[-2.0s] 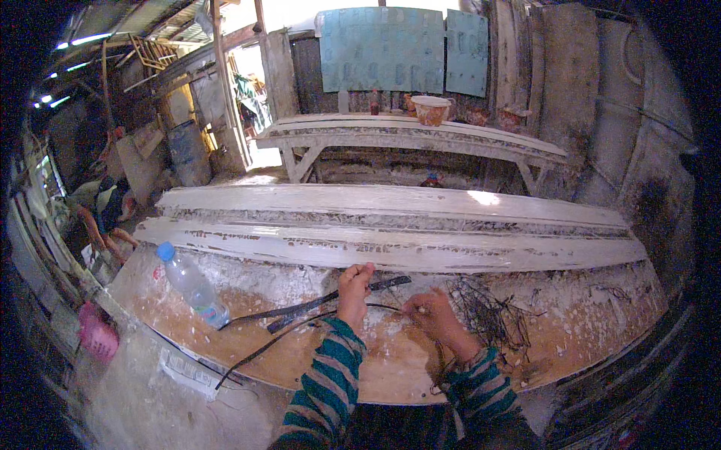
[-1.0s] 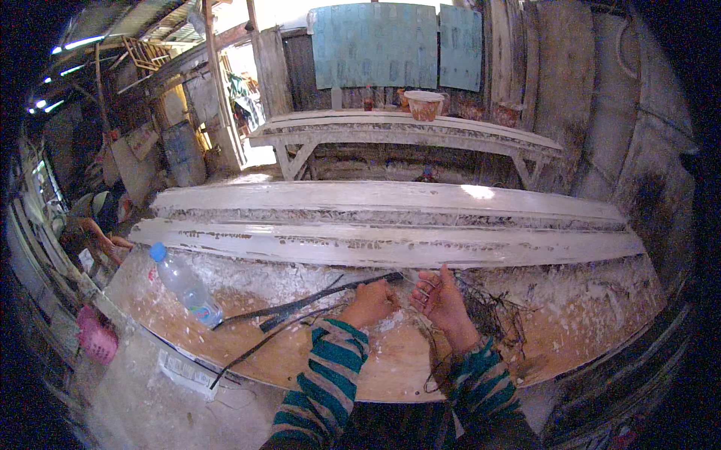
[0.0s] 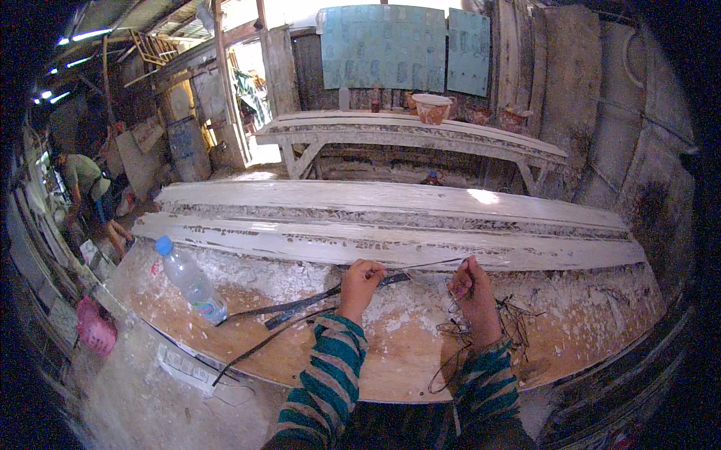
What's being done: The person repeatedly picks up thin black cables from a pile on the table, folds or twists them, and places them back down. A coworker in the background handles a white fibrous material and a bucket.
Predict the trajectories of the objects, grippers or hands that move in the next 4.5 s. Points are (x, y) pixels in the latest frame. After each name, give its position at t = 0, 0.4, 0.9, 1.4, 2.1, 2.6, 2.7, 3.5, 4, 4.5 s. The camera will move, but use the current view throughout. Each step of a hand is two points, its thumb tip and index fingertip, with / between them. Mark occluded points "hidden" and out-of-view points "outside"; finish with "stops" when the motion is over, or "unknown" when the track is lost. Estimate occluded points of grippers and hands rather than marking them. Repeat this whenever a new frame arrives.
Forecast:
thin black cable strip: (428, 264) (437, 260) (427, 219) (424, 227) (429, 237) (427, 236) (422, 235) (407, 245) (408, 243) (409, 234)
left hand: (384, 273)/(381, 268) (384, 275)/(379, 271) (404, 277)/(403, 279) (417, 289)/(417, 285) (422, 294)/(424, 288) (420, 291)/(422, 286) (418, 288)/(419, 285) (409, 280)/(415, 276) stops
right hand: (474, 258)/(466, 270) (490, 256)/(484, 243) (436, 278)/(436, 278) (422, 286)/(424, 287) (425, 284)/(429, 283) (423, 283)/(426, 281) (423, 282)/(426, 280) (419, 294)/(419, 284) (419, 295)/(418, 288) (415, 298)/(416, 291)

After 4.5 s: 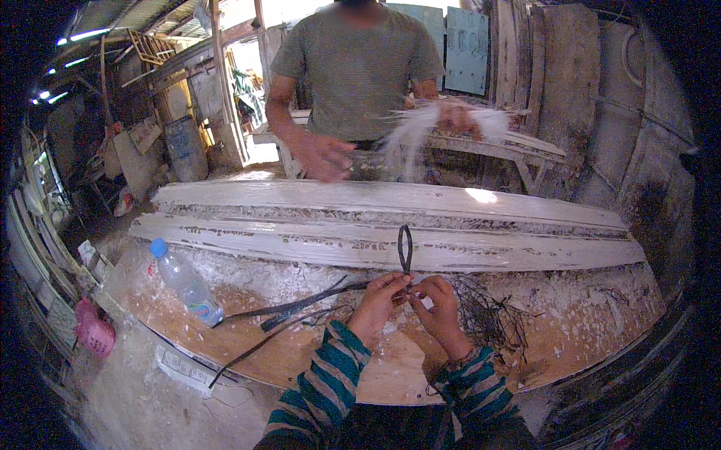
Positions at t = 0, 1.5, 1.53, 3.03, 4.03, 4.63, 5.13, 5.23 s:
thin black cable strip: (404, 236) (389, 243) (388, 243) (428, 242) (440, 254) (439, 269) (437, 258) (446, 258)
right hand: (412, 299)/(413, 293) (415, 288)/(414, 289) (415, 288)/(415, 290) (426, 284)/(422, 285) (422, 295)/(420, 290) stops

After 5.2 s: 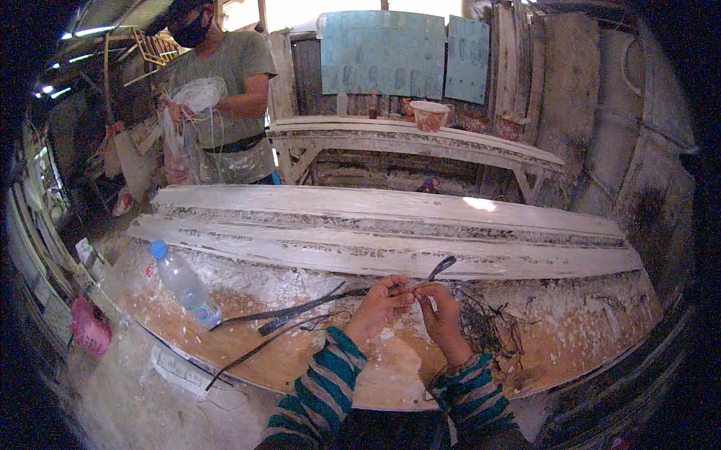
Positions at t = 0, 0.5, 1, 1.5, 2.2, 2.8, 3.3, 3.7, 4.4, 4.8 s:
thin black cable strip: (444, 265) (448, 278) (414, 293) (408, 298) (431, 283) (427, 281) (416, 288) stops
left hand: (410, 292)/(407, 283) (407, 292)/(403, 283) (412, 295)/(407, 282) (413, 298)/(404, 278) (413, 290)/(397, 262) (412, 295)/(404, 273) (413, 293)/(399, 274) (411, 290)/(411, 287) stops

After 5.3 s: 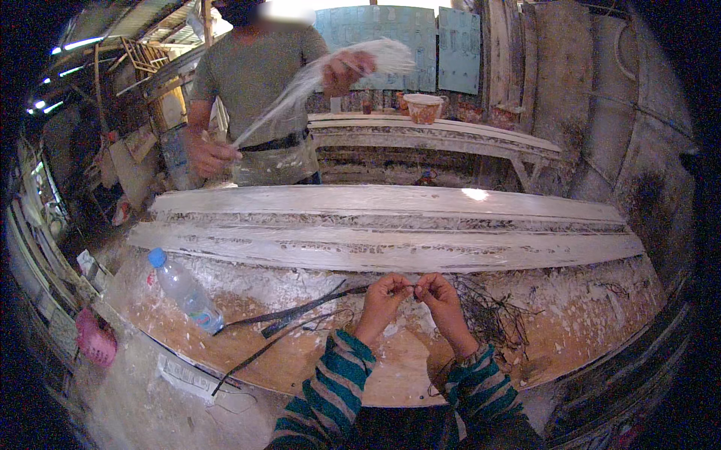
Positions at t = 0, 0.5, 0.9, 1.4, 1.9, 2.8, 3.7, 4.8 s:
thin black cable strip: (413, 287) (417, 284) (416, 288) (409, 294) (407, 302) (400, 301) (423, 278) (435, 295)
left hand: (411, 288)/(409, 286) (415, 291)/(414, 281) (415, 290)/(414, 285) (408, 288)/(409, 287) (406, 285)/(406, 286) (397, 275)/(397, 276) (407, 291)/(402, 268) (422, 312)/(423, 294)
right hand: (417, 288)/(421, 289) (420, 290)/(422, 289) (416, 292)/(420, 291) (412, 295)/(415, 284) (414, 293)/(412, 287) (411, 294)/(414, 288) (439, 277)/(440, 272) (445, 279)/(444, 262)

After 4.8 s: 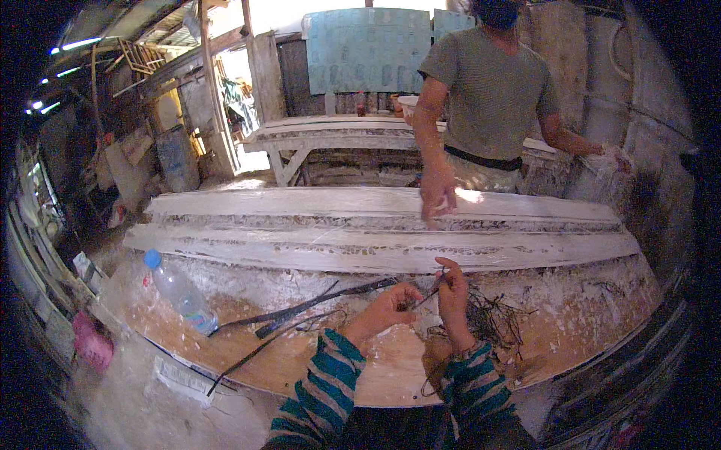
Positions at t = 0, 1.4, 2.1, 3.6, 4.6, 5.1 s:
thin black cable strip: (427, 296) (424, 298) (398, 280) (424, 290) (400, 290) (422, 298)
left hand: (415, 312)/(416, 295) (417, 309)/(409, 307) (379, 279)/(374, 278) (406, 303)/(405, 303) (390, 289)/(387, 287) (413, 323)/(403, 320)
right hand: (437, 280)/(436, 263) (429, 281)/(432, 280) (420, 286)/(419, 281) (438, 273)/(437, 272) (404, 303)/(412, 304) (435, 281)/(438, 280)

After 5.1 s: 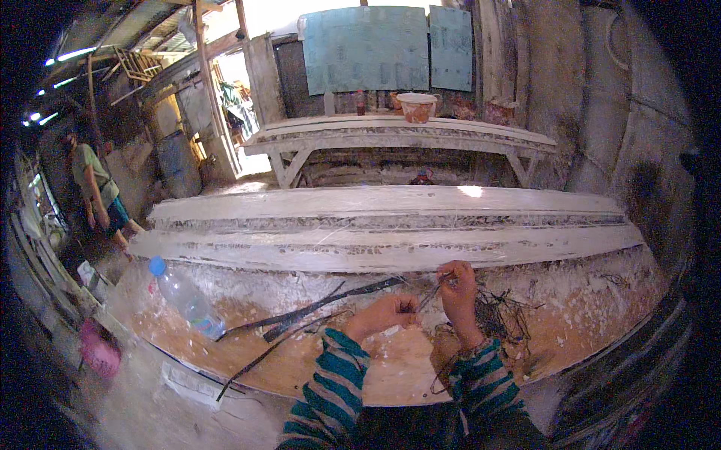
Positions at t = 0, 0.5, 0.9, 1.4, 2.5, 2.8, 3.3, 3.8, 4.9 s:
thin black cable strip: (429, 296) (382, 307) (400, 294) (432, 288) (431, 295) (435, 291) (401, 283) (398, 305) (440, 293)
left hand: (420, 322)/(410, 318) (382, 271)/(375, 279) (396, 281)/(390, 287) (425, 304)/(415, 304) (422, 307)/(416, 304) (427, 304)/(417, 309) (382, 272)/(374, 276) (389, 275)/(386, 280) (435, 323)/(431, 320)
right hand: (441, 278)/(444, 277) (398, 327)/(394, 324) (415, 305)/(420, 304) (447, 273)/(450, 269) (439, 279)/(443, 278) (444, 271)/(445, 270) (417, 295)/(418, 293) (405, 320)/(402, 312) (444, 270)/(450, 271)

